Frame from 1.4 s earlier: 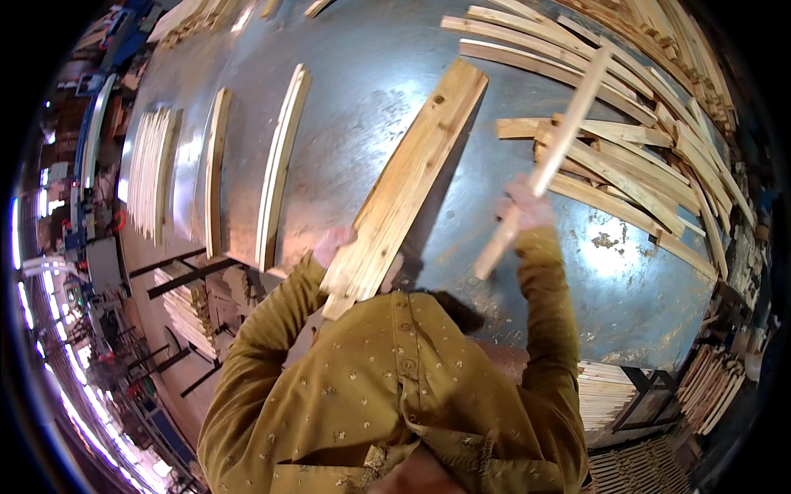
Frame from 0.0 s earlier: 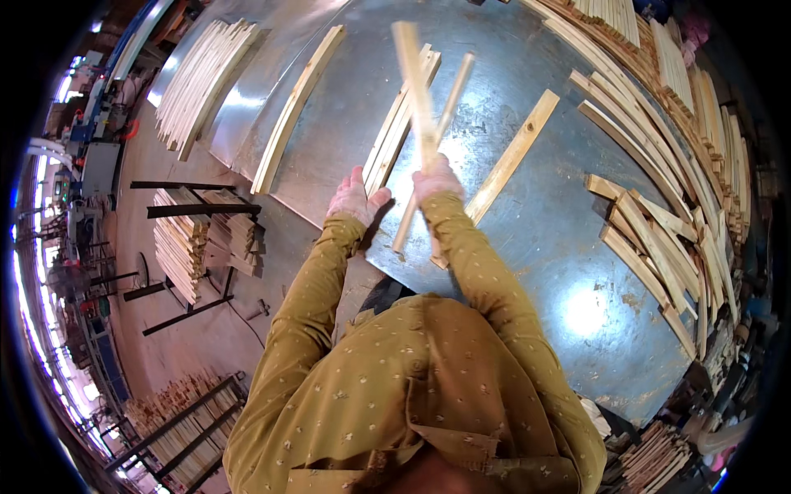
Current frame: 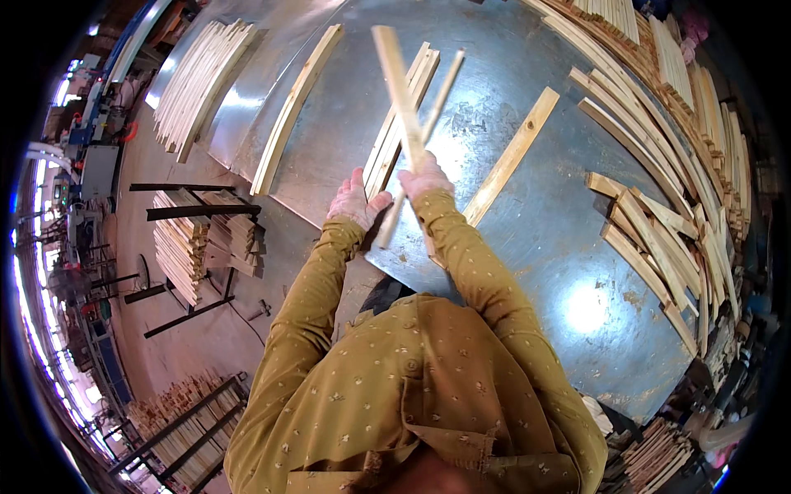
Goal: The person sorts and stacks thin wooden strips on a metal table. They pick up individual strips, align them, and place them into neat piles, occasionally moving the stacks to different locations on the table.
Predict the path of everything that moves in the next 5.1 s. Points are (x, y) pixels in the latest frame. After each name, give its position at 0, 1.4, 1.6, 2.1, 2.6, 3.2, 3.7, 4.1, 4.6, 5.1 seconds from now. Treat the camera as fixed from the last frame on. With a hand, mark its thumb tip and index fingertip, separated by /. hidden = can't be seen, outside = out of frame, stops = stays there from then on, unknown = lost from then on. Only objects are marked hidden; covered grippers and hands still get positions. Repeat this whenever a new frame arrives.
pale wooden strip: (402, 111) (398, 143) stops
wooden strip with dark knot: (508, 163) (521, 188) (516, 178) (342, 88) (306, 87) (290, 108) stops
light wooden strip: hidden (704, 260) (704, 260) (704, 260) (657, 229) (575, 205) (453, 132) (415, 144) (402, 157) (402, 157)
flat tan wooden strip: hidden hidden hidden hidden hidden hidden hidden hidden (536, 154) (521, 226)
pale reddish-edged wooden strip: hidden hidden hidden hidden hidden hidden hidden (627, 218) (528, 115) (501, 195)
knotty yellow wooden strip: hidden hidden hidden hidden hidden hidden hidden hidden (581, 216) (538, 179)
left hand: (387, 201)/(355, 169) (388, 219)/(368, 174) (403, 217)/(380, 174) (314, 163)/(293, 153) (292, 163)/(268, 133) (514, 253)/(521, 251) (420, 205)/(395, 188) (403, 208)/(366, 184) (546, 276)/(523, 231) (513, 204)/(501, 200)
right hand: (408, 174)/(428, 156) (538, 181)/(507, 172) (532, 176)/(506, 168) (484, 196)/(494, 175) (606, 228)/(637, 244) (609, 275)/(630, 239) (653, 243)/(672, 208) (631, 284)/(649, 235) (559, 182)/(542, 143) (530, 219)/(535, 202)

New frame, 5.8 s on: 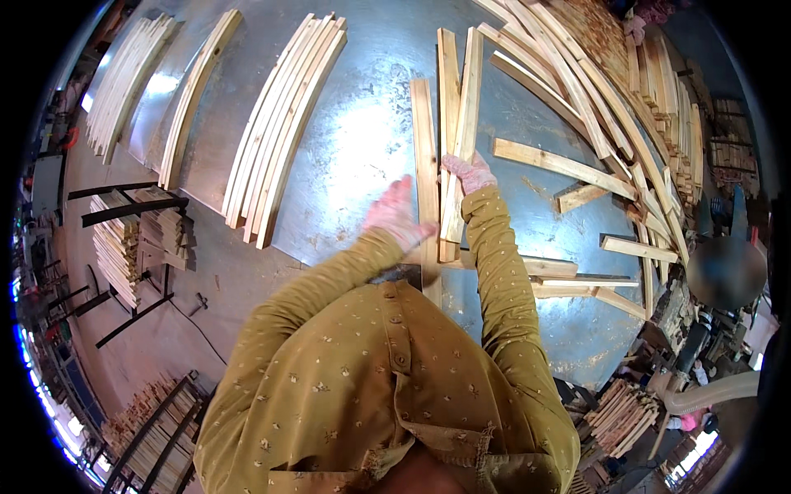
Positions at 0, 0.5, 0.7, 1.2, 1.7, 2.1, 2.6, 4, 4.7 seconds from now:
flat tan wooden strip: (426, 173) (394, 164) (356, 174) (295, 150) (204, 113) (239, 93) (203, 77) hidden (196, 124)
pale reddish-edged wooden strip: (465, 136) (482, 150) (447, 157) (358, 149) (293, 115) (280, 137) stops
knotty yellow wooden strip: (450, 123) (450, 123) (450, 123) (450, 123) (450, 123) (450, 123) (440, 115) (511, 222) (385, 199)
left hand: (429, 222)/(398, 175) (394, 169)/(395, 160) (355, 152)/(370, 155) (297, 150)/(306, 153) (216, 121)/(216, 116) (202, 142)/(197, 131) (195, 131)/(175, 108) (464, 270)/(457, 240) (368, 222)/(347, 206)
right hand: (444, 159)/(448, 148) (471, 195)/(469, 176) (450, 187)/(430, 177) (340, 194)/(357, 180) (227, 186)/(241, 164) (370, 97)/(399, 64) (423, 185)/(450, 192) (536, 398)/(536, 399) (558, 290)/(574, 264)

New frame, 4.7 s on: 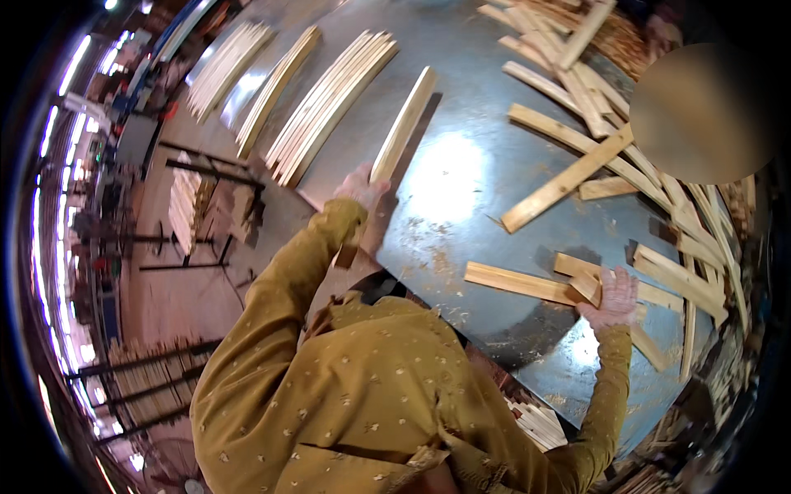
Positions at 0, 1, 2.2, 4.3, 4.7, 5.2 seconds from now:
knotty yellow wooden strip: (394, 148) (314, 110) hidden hidden hidden hidden
tan wooden strip: (525, 284) (534, 188) (291, 137) (278, 97) stops
reddish wooden strip: (618, 282) (506, 156) (389, 125) (382, 114) stops
narrow wooden strip: hidden hidden hidden (462, 17) (458, 60) (400, 113)
left hand: (388, 182)/(377, 171) (453, 237)/(462, 205) (268, 114)/(274, 114) (355, 139)/(369, 136) (352, 142)/(364, 136) (366, 121)/(377, 110)
right hand: (588, 307)/(609, 276) (532, 115)/(523, 109) (372, 107)/(396, 116) (429, 106)/(444, 99) (435, 89)/(457, 85) (487, 27)/(499, 24)

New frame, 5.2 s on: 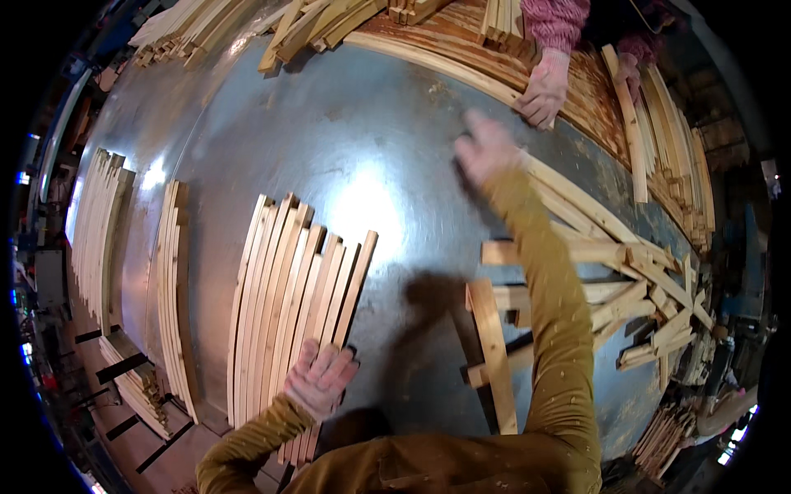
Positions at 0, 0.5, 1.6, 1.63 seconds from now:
narrow wooden strip: (350, 306) (330, 328) stops
pair of pale wooden strips: (581, 207) (561, 212) (359, 486) (362, 481)
golden wooden strip: (493, 352) (493, 352) (480, 409) (473, 406)
left hand: (341, 383)/(349, 367) (344, 381)/(343, 366) (335, 461)/(387, 438) (343, 471)/(388, 447)
right hand: (455, 156)/(465, 138) (493, 191)/(510, 155) (483, 418)/(468, 392) (468, 427)/(456, 403)

